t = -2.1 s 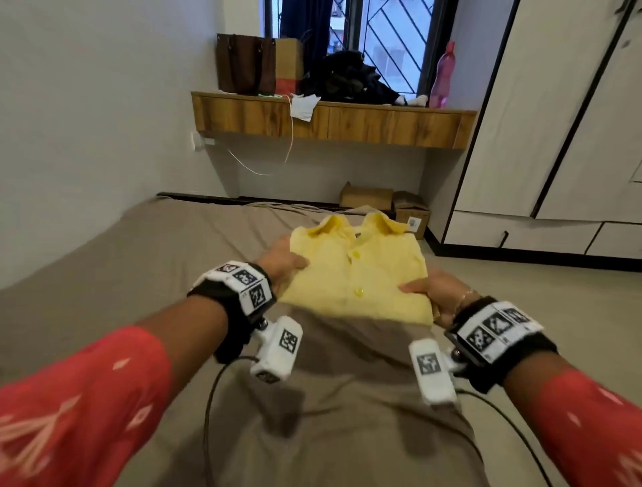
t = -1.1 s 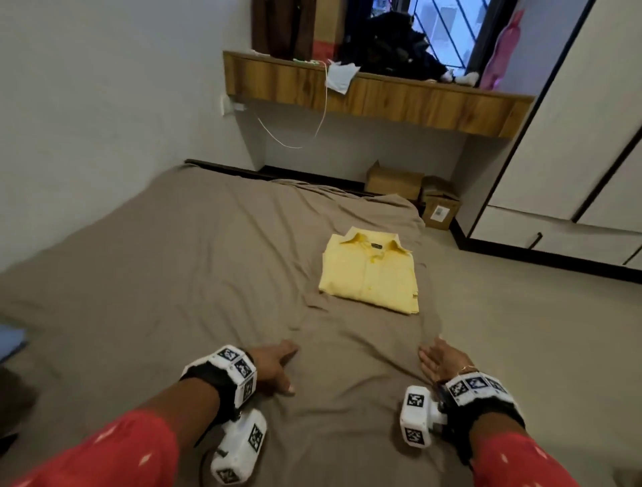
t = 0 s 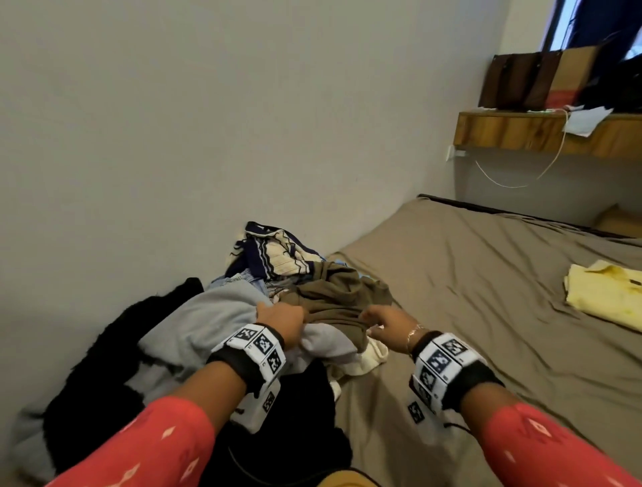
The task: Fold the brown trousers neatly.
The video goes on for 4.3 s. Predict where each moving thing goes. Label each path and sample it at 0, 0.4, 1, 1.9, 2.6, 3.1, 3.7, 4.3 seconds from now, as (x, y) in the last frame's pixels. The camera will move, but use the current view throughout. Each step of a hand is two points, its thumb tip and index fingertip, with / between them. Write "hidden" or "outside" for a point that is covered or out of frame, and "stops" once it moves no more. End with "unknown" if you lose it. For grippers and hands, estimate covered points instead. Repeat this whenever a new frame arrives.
brown trousers: (336, 298) (334, 308) (516, 289) (618, 343) (508, 391) (578, 203) (530, 455) (562, 474)
light grey garment: (211, 326) (210, 328) (294, 402) stops
left hand: (294, 334)/(300, 319) (293, 355)/(298, 337) (429, 330)/(425, 311) (563, 330)/(575, 323) (533, 344)/(521, 325) outside outside outside
right hand: (366, 328)/(357, 318) (365, 282)/(351, 283) outside outside outside outside outside outside

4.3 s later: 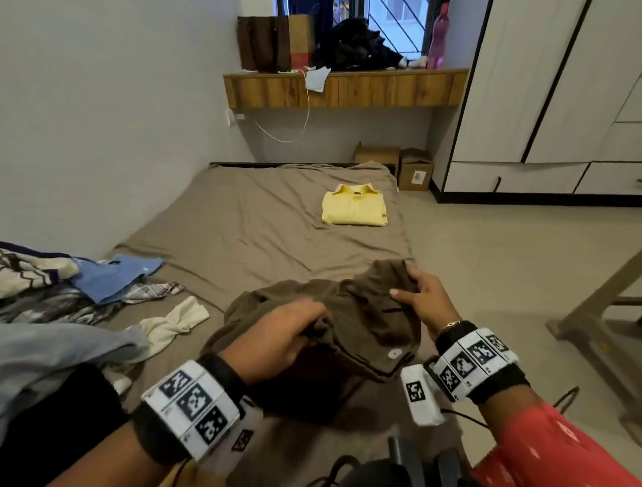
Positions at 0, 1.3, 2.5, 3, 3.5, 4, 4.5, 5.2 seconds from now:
brown trousers: (331, 336) (256, 353) (24, 54) (19, 118) (179, 69) (382, 173) (323, 250) (266, 284)
left hand: (315, 336)/(338, 320) (281, 254)/(296, 257) outside unknown
right hand: (389, 291)/(384, 268) (289, 277)/(255, 228) (175, 218)/(162, 217) (188, 247)/(178, 239) (347, 134)/(337, 123) (530, 147)/(510, 144) (441, 303)/(431, 292) (274, 320)/(274, 311)

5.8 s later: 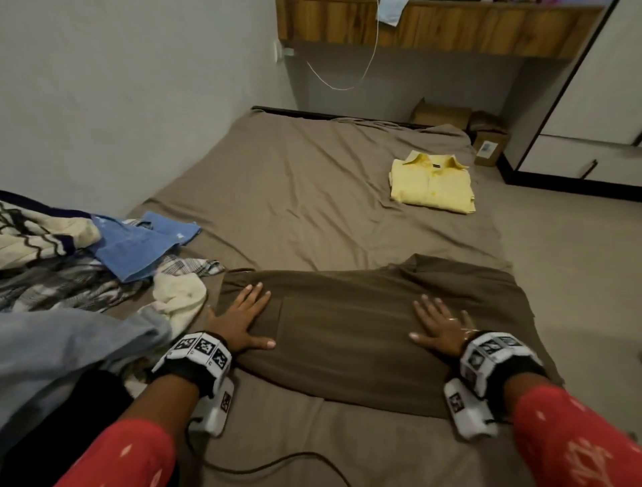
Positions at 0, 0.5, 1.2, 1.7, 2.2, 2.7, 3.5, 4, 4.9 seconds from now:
brown trousers: (371, 331) (376, 332) (360, 321) (361, 321) (367, 320) (347, 316) (308, 310) stops
left hand: (279, 344)/(265, 291) (250, 287)/(245, 287) (235, 298)/(217, 274) (215, 291)/(199, 267) (227, 322)/(202, 285) (192, 297)/(181, 279) (362, 358)/(356, 308) (359, 363)/(353, 307) (358, 362)/(352, 309)
right hand: (408, 333)/(415, 301) (437, 274)/(440, 275) (425, 316)/(417, 302) (529, 423)/(511, 399) (321, 366)/(325, 322) (394, 351)/(409, 315) (484, 353)/(499, 331) (549, 388)/(535, 425) (550, 362)/(541, 362)

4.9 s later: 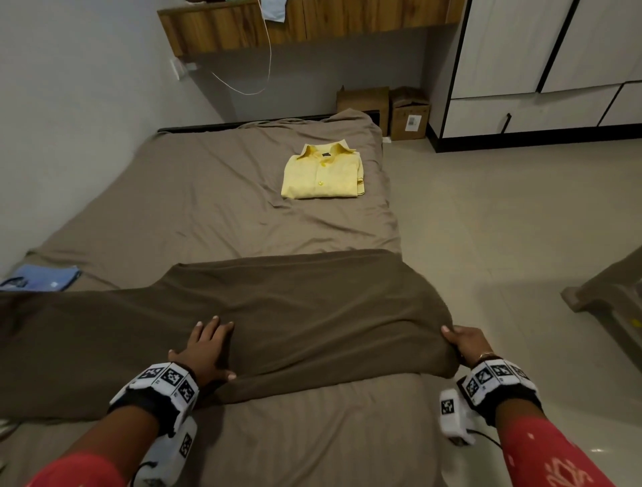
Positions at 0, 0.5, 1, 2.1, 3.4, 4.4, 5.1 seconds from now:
brown trousers: (246, 326) (239, 330) (228, 325) (172, 336) (188, 328) (146, 338) (165, 336)
left hand: (234, 375)/(231, 322) (233, 375)/(230, 322) (239, 367)/(230, 324) (222, 320)/(236, 313) (193, 285)/(246, 279) (164, 281)/(205, 294) (189, 342)/(204, 303)
right hand: (439, 327)/(435, 328) (416, 332)/(413, 340) (416, 331)/(425, 340) (239, 277)/(223, 276) (385, 171)/(397, 186) (196, 243)/(213, 239) (318, 318)/(329, 324)

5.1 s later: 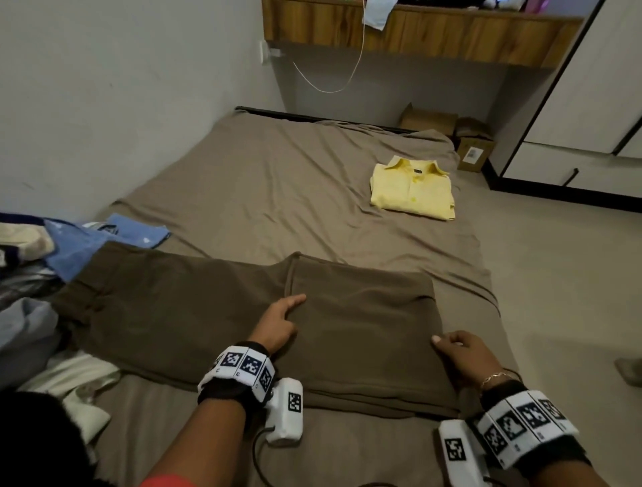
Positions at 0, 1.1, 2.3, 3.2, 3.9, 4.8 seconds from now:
brown trousers: (266, 321) (333, 294) (329, 342) (288, 336) (285, 338) (229, 336)
left hand: (290, 332)/(306, 296) (430, 271)/(418, 271) (405, 359)/(392, 324) (296, 353)/(312, 321) (266, 354)/(282, 305) (116, 341)/(144, 290)
right hand: (428, 340)/(438, 349) (431, 400)/(442, 340) (503, 380)/(476, 357) (382, 365)/(386, 357) (370, 379)/(379, 356) (294, 341)/(308, 354)

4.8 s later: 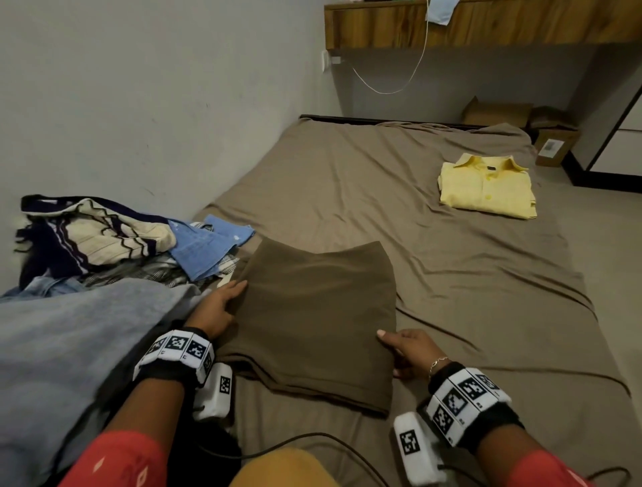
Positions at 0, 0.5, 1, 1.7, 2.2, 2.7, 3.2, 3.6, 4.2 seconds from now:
brown trousers: (313, 323) (347, 321) (389, 341) (411, 314) (462, 314) (455, 334) (455, 337) stops
left hand: (224, 321)/(243, 279) (259, 329)/(271, 290) (290, 344)/(301, 320) (328, 298)/(333, 286) (386, 282)/(398, 282) (407, 322)/(393, 292) (377, 282)/(362, 272) (418, 354)/(404, 302) (449, 327)/(444, 301)
right hand: (375, 331)/(389, 344) (419, 336)/(415, 319) (471, 339)/(476, 353) (479, 289)/(468, 271) (563, 300)/(542, 308) (538, 348)/(544, 350) (523, 378)/(539, 355) (479, 357)/(471, 308) (557, 338)/(551, 336)

